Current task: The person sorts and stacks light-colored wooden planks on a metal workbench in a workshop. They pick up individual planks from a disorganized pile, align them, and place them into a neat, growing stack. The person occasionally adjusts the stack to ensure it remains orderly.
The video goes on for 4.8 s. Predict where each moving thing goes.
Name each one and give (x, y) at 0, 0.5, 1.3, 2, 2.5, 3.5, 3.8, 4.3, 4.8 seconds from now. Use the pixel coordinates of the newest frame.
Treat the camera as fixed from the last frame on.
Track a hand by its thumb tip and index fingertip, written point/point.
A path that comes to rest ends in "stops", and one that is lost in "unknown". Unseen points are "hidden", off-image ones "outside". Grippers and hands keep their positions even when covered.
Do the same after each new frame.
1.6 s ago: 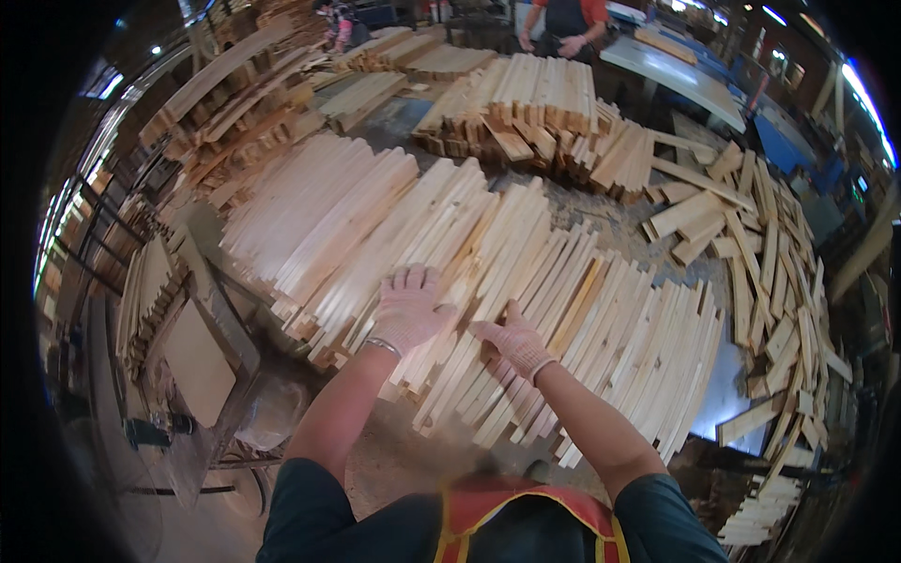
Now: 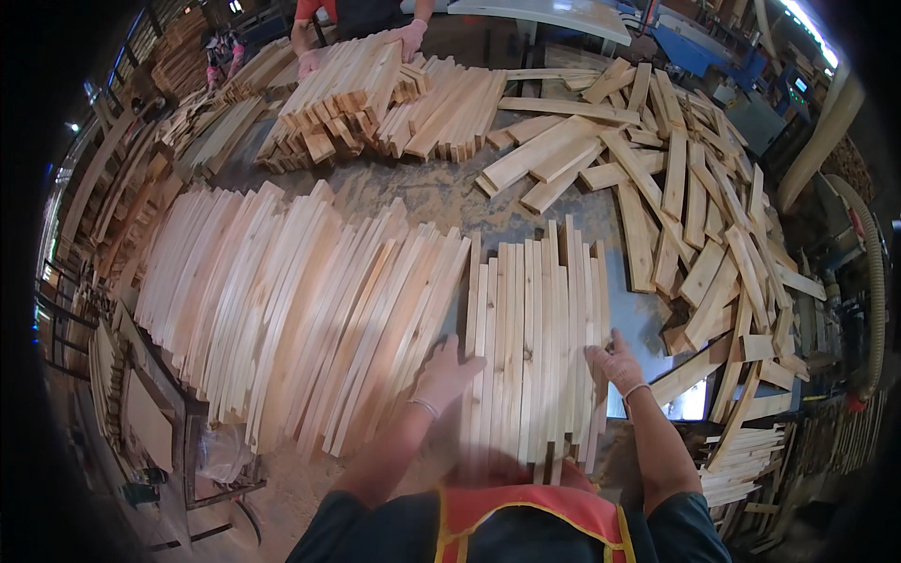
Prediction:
bundle of pale wooden planks: (535, 345) (534, 350) (531, 347) (532, 315) (652, 150) (535, 351) (533, 354) (511, 354) (510, 350)
small bunch of pale planks: hidden hidden hidden hidden hidden (595, 369) (595, 369) (584, 356) (434, 308)
left hand: (478, 363)/(451, 340) (523, 394)/(496, 361) (388, 328)/(383, 293) (513, 339)/(476, 330) (575, 256)/(487, 175) (452, 385)/(456, 363) (473, 387)/(459, 369) (464, 383)/(444, 352) (468, 378)/(444, 347)
right hand: (592, 349)/(609, 331) (501, 266)/(504, 227) (609, 351)/(623, 338) (585, 307)/(582, 308) (747, 217)/(732, 197) (608, 381)/(607, 358) (601, 410)/(598, 401) (565, 428)/(581, 401) (485, 435)/(505, 376)

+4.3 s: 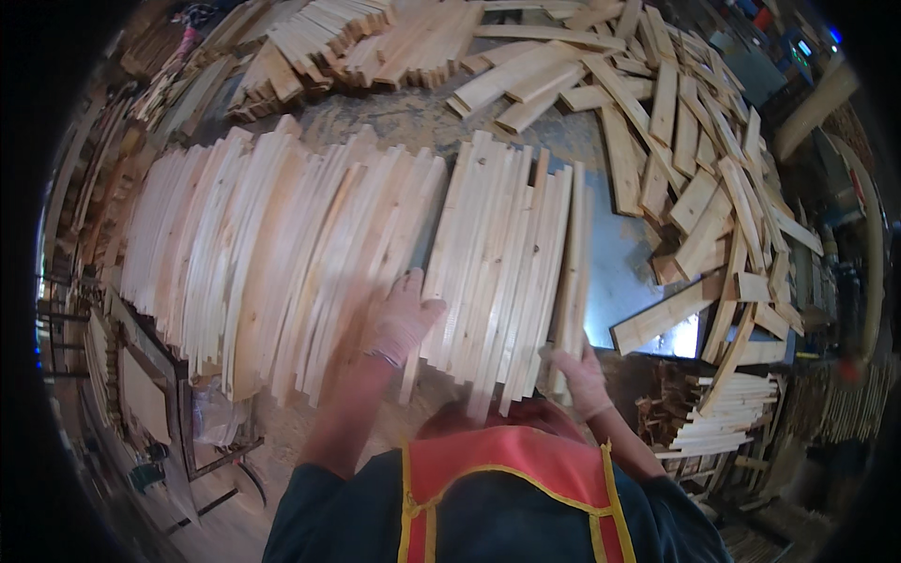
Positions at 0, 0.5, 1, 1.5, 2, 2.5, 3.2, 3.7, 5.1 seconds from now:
bundle of pale wooden planks: (493, 274) (485, 262) (485, 262) (493, 262) (499, 258) (448, 96) (329, 24) (320, 23) (320, 23)
small bunch of pale planks: (570, 274) (395, 210) (229, 272) hidden hidden hidden hidden hidden hidden
left hand: (444, 307)/(423, 275) (440, 293)/(416, 263) (264, 307)/(242, 270) (457, 291)/(422, 274) (489, 268)/(449, 245) (409, 111)/(378, 71) (311, 20)/(297, 24) (252, 93)/(248, 80) (352, 350)/(323, 320)
right hand: (552, 357)/(570, 329) (463, 361)/(485, 295) (578, 324)/(591, 295) (558, 274)/(567, 281) (556, 267)/(544, 264) (530, 142)/(514, 143) (350, 5)/outside (454, 82)/(458, 81) (546, 298)/(555, 273)

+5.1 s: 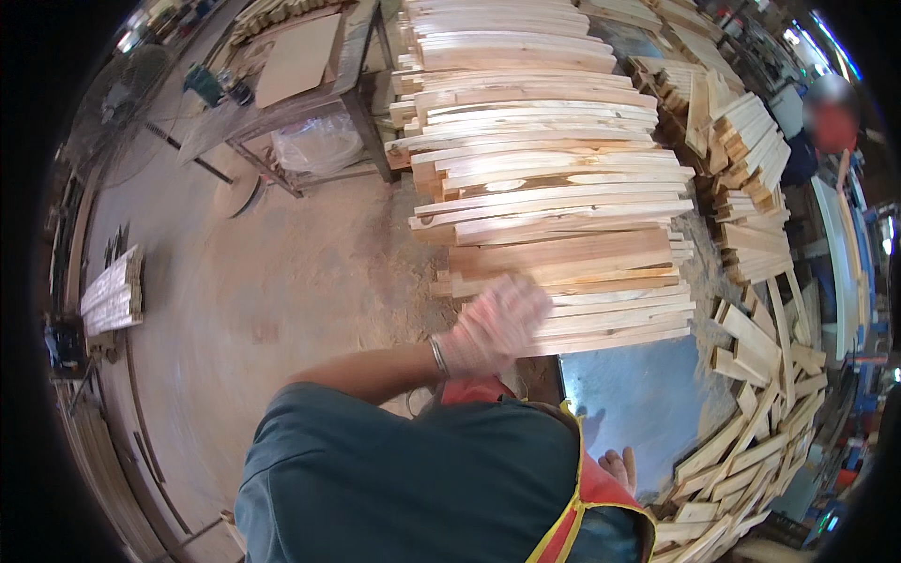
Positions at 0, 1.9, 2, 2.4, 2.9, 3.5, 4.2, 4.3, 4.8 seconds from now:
long pale plank: hidden (616, 450) (613, 447) (592, 329) (560, 316) (560, 316) hidden hidden hidden
yellowish wooden plank: hidden outside outside (644, 557) (603, 425) (609, 342) hidden hidden hidden
tan wooden plank: hidden hidden hidden hidden hidden (667, 497) (657, 474) (658, 472) (646, 390)
left hand: (525, 342)/(543, 303) (617, 486)/(616, 478) (616, 480)/(615, 470) (578, 365)/(594, 350) (604, 394)/(621, 369) (569, 347)/(593, 322) (611, 493)/(600, 470) (610, 499)/(600, 481) (562, 420)/(583, 400)
right hand: (616, 461)/(628, 451) (590, 514)/(598, 504) (616, 547)/(617, 541) (629, 549)/(633, 537) (572, 429)/(574, 423) (698, 442)/(708, 443) (628, 532)/(660, 519) (624, 537)/(651, 524) (694, 467)/(708, 454)

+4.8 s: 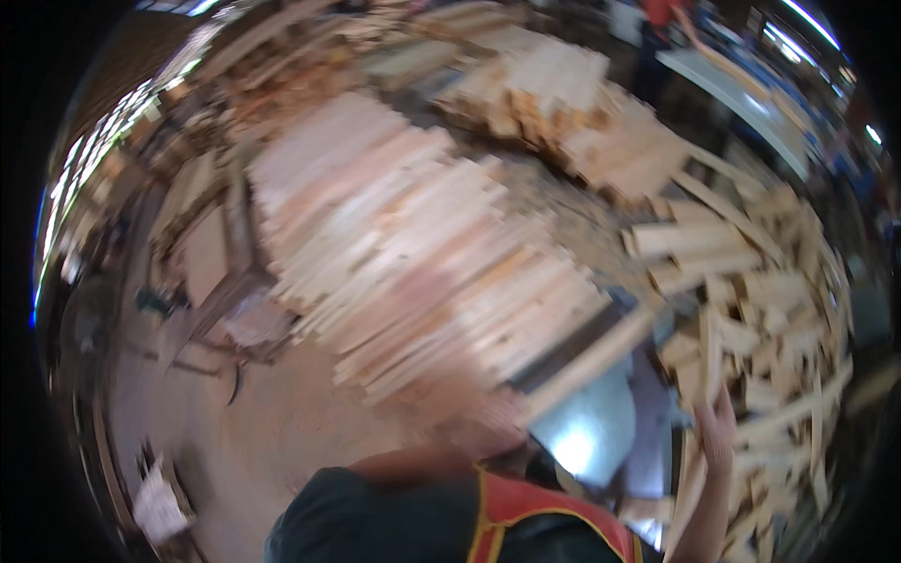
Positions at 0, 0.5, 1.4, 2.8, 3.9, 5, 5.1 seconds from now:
tan wooden plank: (584, 366) (565, 346) hidden hidden hidden hidden hidden
narrow pale plank: (711, 373) (573, 348) (564, 350) (564, 350) hidden hidden hidden
long yellowish plank: hidden (761, 415) (761, 415) (703, 411) (570, 384) hidden hidden
brownish wooden plank: hidden hidden (658, 320) (659, 321) (550, 375) hidden hidden
light brown plank: hidden hidden hidden hidden (618, 426) (666, 354) (674, 360)
tan knotty plank: hidden hidden (749, 381) (749, 381) (749, 381) (751, 398) (750, 403)
left hand: (518, 436)/(528, 409) (507, 404)/(511, 366) (659, 375)/(672, 347) (660, 361)/(645, 329) (491, 477)/(475, 454) (624, 401)/(626, 360) (630, 407)/(633, 367)
right hand: (696, 402)/(709, 378) (564, 369)/(567, 362) (683, 489)/(715, 484) (722, 416)/(724, 424) (622, 415)/(636, 400) (739, 393)/(755, 401) (739, 397)/(751, 398)

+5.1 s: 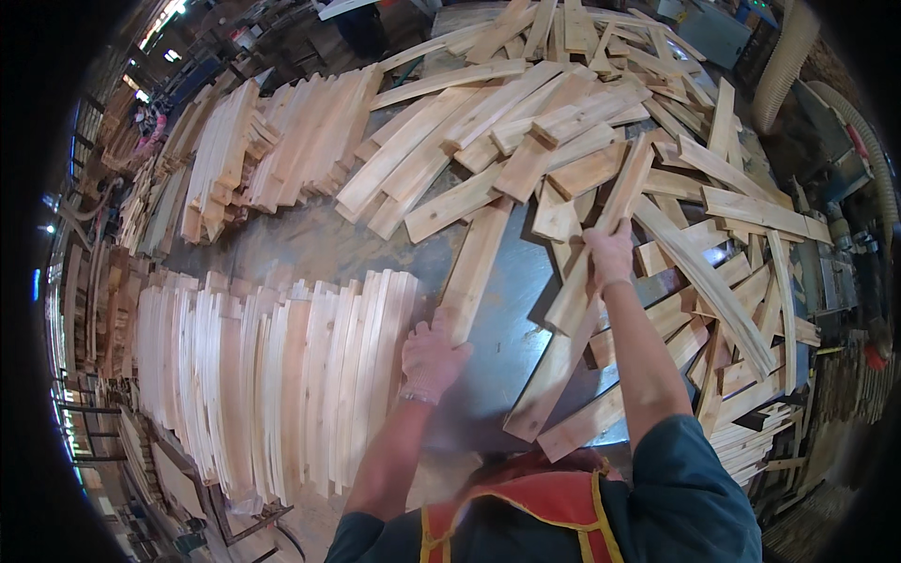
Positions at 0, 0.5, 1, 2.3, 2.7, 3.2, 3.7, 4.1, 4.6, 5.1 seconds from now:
light brown plank: (473, 270) (421, 379) (396, 393) hidden hidden hidden hidden hidden hidden hidden
tan knotty plank: (602, 232) (448, 368) (409, 394) hidden hidden hidden hidden hidden hidden hidden
long whitish plank: (552, 369) (552, 369) (560, 341) (438, 362) (463, 351) (423, 372) (430, 376) (435, 379) hidden hidden
pair of pale planks: hidden hidden hidden hidden hidden hidden hidden (663, 340) (661, 361) (681, 369)
left hand: (463, 352)/(436, 315) (439, 485)/(429, 454) (488, 457)/(469, 416) (465, 446)/(437, 426) (457, 443)/(449, 432) (451, 430)/(426, 407) (426, 431)/(422, 413) (430, 435)/(421, 411) (516, 439)/(507, 396) (589, 401)/(600, 353)
right hand: (585, 236)/(611, 219) (439, 420)/(454, 399) (574, 276)/(588, 240) (464, 416)/(467, 402) (486, 230)/(486, 230) (415, 239)/(418, 182) (375, 484)/(371, 474) (529, 387)/(536, 376) (642, 386)/(637, 340) (683, 415)/(699, 390)

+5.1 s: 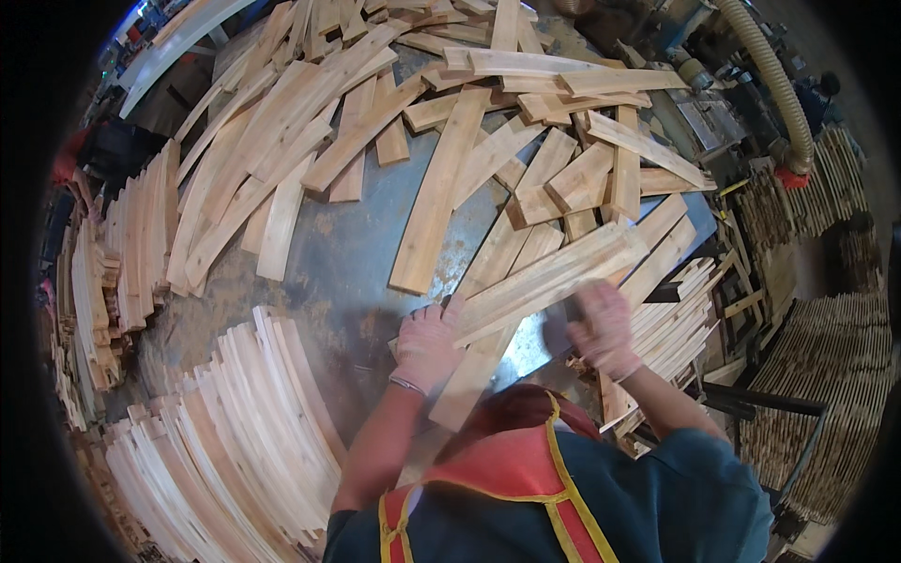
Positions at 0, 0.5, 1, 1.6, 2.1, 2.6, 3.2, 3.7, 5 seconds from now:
pair of pale planks: (542, 284) (417, 353) (347, 411) (334, 401) (334, 401) hidden hidden hidden hidden
wide tan plank: (486, 345) (538, 365) (381, 367) (347, 386) (347, 386) hidden hidden hidden hidden
thick tan plank: hidden hidden (465, 235) (400, 201) (335, 450) (303, 454) hidden hidden hidden
bundle of light wooden slats: hidden hidden hidden hidden hidden (337, 410) (352, 382) (138, 294) (330, 410)
left hand: (464, 356)/(451, 305) (416, 499)/(417, 444) (393, 486)/(362, 466) (367, 458)/(354, 438) (372, 479)/(335, 476) (381, 502)/(385, 490) (335, 398)/(314, 402) (207, 428)/(146, 401) (353, 463)/(338, 455)
right hand: (572, 328)/(575, 297) (536, 377)/(507, 353) (396, 439)/(408, 420) (411, 216)/(410, 213) (403, 440)/(402, 420) (368, 369)/(367, 346) (362, 346)/(370, 327) (282, 300)/(271, 230) (266, 305)/(258, 279)

